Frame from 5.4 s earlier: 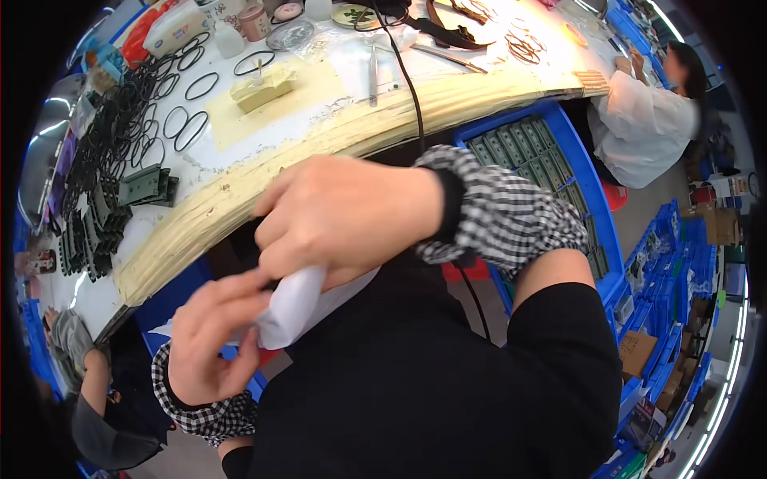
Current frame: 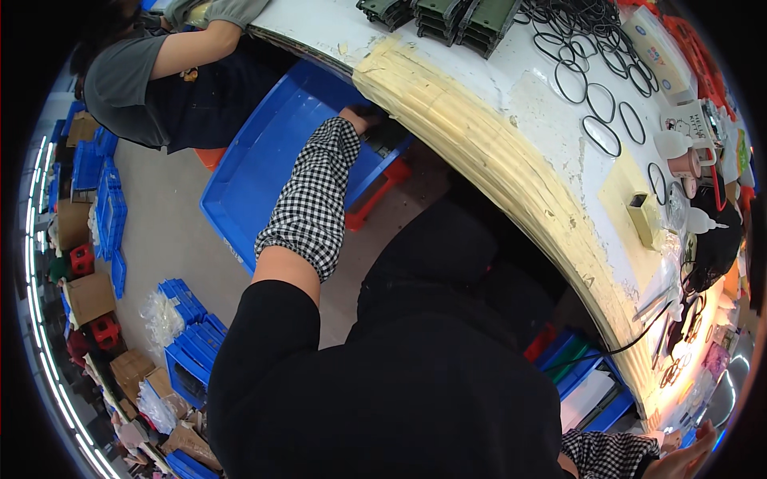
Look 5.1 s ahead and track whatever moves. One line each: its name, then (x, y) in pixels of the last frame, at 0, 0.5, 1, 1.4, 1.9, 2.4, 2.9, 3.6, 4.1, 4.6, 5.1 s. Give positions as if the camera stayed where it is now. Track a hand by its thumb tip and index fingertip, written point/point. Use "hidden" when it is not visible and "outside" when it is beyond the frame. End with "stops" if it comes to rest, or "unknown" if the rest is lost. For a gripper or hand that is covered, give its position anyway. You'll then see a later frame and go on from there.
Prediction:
stack of green toy tank chassis: (488, 25) (488, 25) (488, 25) (488, 25) (488, 25) (493, 24) (493, 14) (490, 14) (548, 82) (578, 212) (591, 214)
left hand: (379, 121)/(372, 109) (382, 116)/(373, 101) (355, 113)/(352, 122) (332, 90)/(307, 83) (506, 40)/(496, 3) (511, 42)/(503, 10) (505, 27)/(486, 1) (496, 31)/outside (579, 112)/(587, 56) (594, 252)/(625, 185) (602, 263)/(627, 202)

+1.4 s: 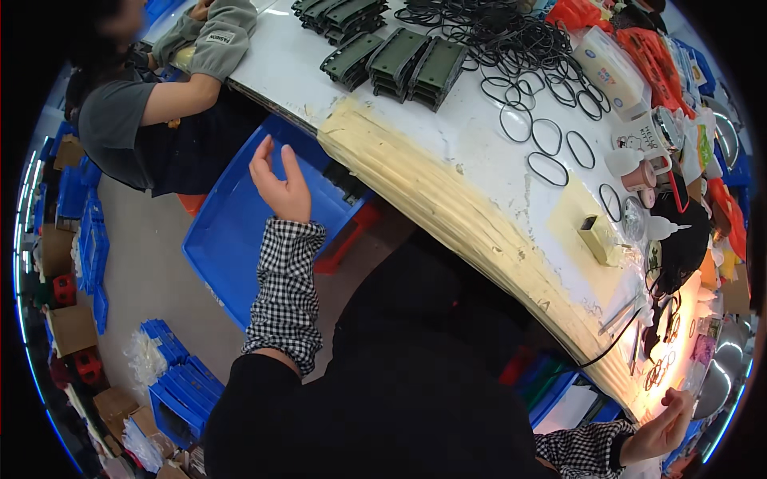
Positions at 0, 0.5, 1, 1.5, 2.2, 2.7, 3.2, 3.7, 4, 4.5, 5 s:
stack of green toy tank chassis: (436, 72) (436, 72) (437, 70) (437, 60) (437, 59) (488, 122) (525, 241) (538, 241) (535, 226) (537, 240) (536, 241)
left hand: (293, 149)/(271, 143) (445, 89)/(433, 54) (449, 90)/(441, 60) (445, 75)/(426, 52) (439, 79)/(429, 32) (508, 153)/(519, 93) (533, 279)/(566, 209) (545, 287)/(564, 227) (547, 269)/(553, 217) (553, 283)/(558, 236) (552, 288)/(559, 234)
right hand: (682, 394)/(672, 392) (662, 371)/(652, 371) (658, 352)/(649, 357) (655, 356)/(645, 360) (653, 354)/(643, 359) (608, 325)/(626, 308) (555, 282)/(582, 227) (557, 281)/(591, 230) (557, 286)/(617, 238) (573, 283)/(595, 253) (578, 279)/(593, 257)

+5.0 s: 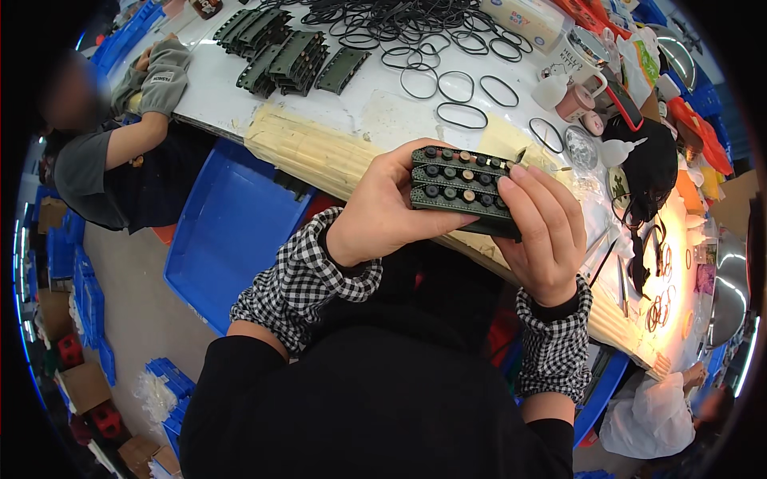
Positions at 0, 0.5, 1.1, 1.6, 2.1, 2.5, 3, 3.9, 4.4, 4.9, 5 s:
stack of green toy tank chassis: (465, 188) (468, 186) (460, 180) (468, 184) (481, 198) (480, 198) (470, 181) (473, 184) (471, 184) (462, 173) (463, 174)
thin metal applicator needle: (561, 169) (561, 169) (561, 169) (559, 169) (552, 177) (558, 170) (563, 162) (540, 173) (536, 172) (568, 170) (544, 180)
left hand: (470, 222)/(465, 165) (461, 219)/(459, 155) (453, 206)/(461, 147) (461, 211)/(468, 147) (477, 226)/(488, 164) (478, 225)/(487, 163) (464, 208)/(469, 148) (467, 209)/(473, 148) (465, 209)/(471, 148) (457, 199)/(457, 138) (460, 200)/(457, 138)
right hand: (509, 212)/(505, 177) (492, 222)/(524, 167) (576, 178)/(583, 173) (567, 174)/(573, 175) (573, 180)/(567, 178) unknown

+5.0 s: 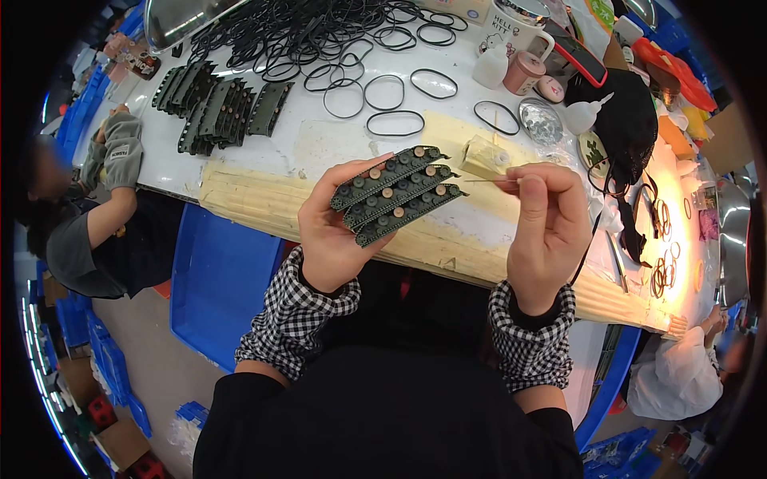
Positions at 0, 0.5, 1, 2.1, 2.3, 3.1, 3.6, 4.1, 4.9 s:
stack of green toy tank chassis: (397, 195) (397, 197) (396, 197) (423, 216) (417, 212) (401, 197) stops
thin metal applicator needle: (487, 181) (473, 183) (514, 154) (464, 177) (496, 161) (496, 131) stops
white glue squeeze bottle with nozzle: (581, 116) (581, 116) (581, 116) (581, 116) (581, 116) (581, 116) (580, 113) (586, 174) (570, 165)
left hand: (401, 222)/(380, 159) (403, 222)/(384, 160) (402, 223)/(384, 161) (429, 245)/(417, 184) (422, 239)/(409, 177) (404, 218)/(388, 165) (401, 218)/(387, 165) (401, 220)/(383, 165) (400, 221)/(379, 165)
right hand: (523, 173)/(522, 176) (498, 178)/(492, 176) (531, 151)/(535, 157) (483, 172)/(481, 171) (530, 159)/(526, 159) (602, 155)/(608, 145) (577, 113)/(595, 117) (580, 185)/(586, 161) (581, 180)/(574, 148)

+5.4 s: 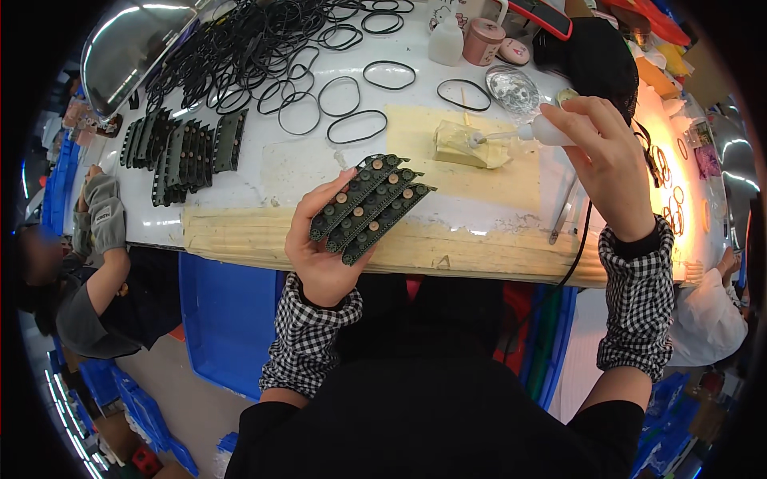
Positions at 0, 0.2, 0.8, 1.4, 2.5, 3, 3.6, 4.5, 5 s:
stack of green toy tank chassis: (370, 207) (370, 207) (368, 207) (367, 210) (372, 209) (371, 203) (385, 209) (398, 219) (375, 205)
thin metal applicator needle: (465, 110) (465, 110) (465, 110) (465, 110) (465, 110) (465, 110) (502, 139) (461, 182) (480, 136)
white glue squeeze bottle with nozzle: (551, 131) (551, 129) (556, 129) (560, 130) (535, 76) stops
left hand: (382, 230)/(345, 179) (381, 230)/(344, 180) (379, 230)/(343, 179) (380, 231)/(341, 183) (386, 233)/(348, 182) (380, 232)/(347, 177) (395, 239)/(364, 180) (411, 248)/(379, 184) (385, 233)/(352, 176)
right hand: (568, 140)/(551, 109) (568, 141)/(552, 110) (569, 141)/(553, 107) (566, 142)/(559, 111) (580, 91)/(585, 71) (488, 138)/(491, 126) (533, 141)/(532, 135) (460, 180)/(457, 176) (494, 129)/(503, 130)

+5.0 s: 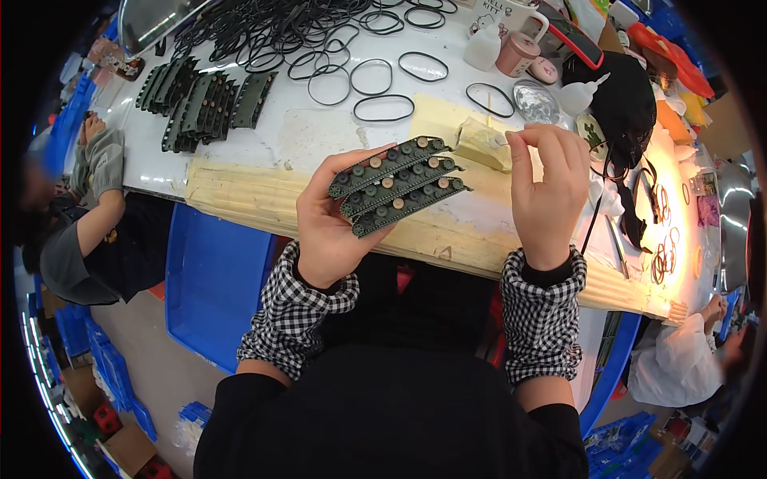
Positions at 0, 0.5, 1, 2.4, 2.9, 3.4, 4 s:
stack of green toy tank chassis: (397, 184) (405, 189) (402, 188) (421, 206) (418, 201) (410, 203) (407, 191)
thin metal applicator needle: (503, 141) (471, 175) (512, 163) (505, 141) (484, 181) (441, 185) (503, 141)
left hand: (401, 214)/(380, 151) (413, 219)/(393, 155) (408, 217)/(388, 154) (426, 234)/(417, 169) (422, 229)/(411, 163) (427, 232)/(415, 163) (411, 220)/(396, 158)
right hand: (522, 136)/(530, 138) (478, 177)/(480, 176) (535, 155)/(532, 153) (522, 137)/(527, 140) (488, 168)/(498, 169) (437, 181)/(451, 179) (521, 133)/(531, 138)

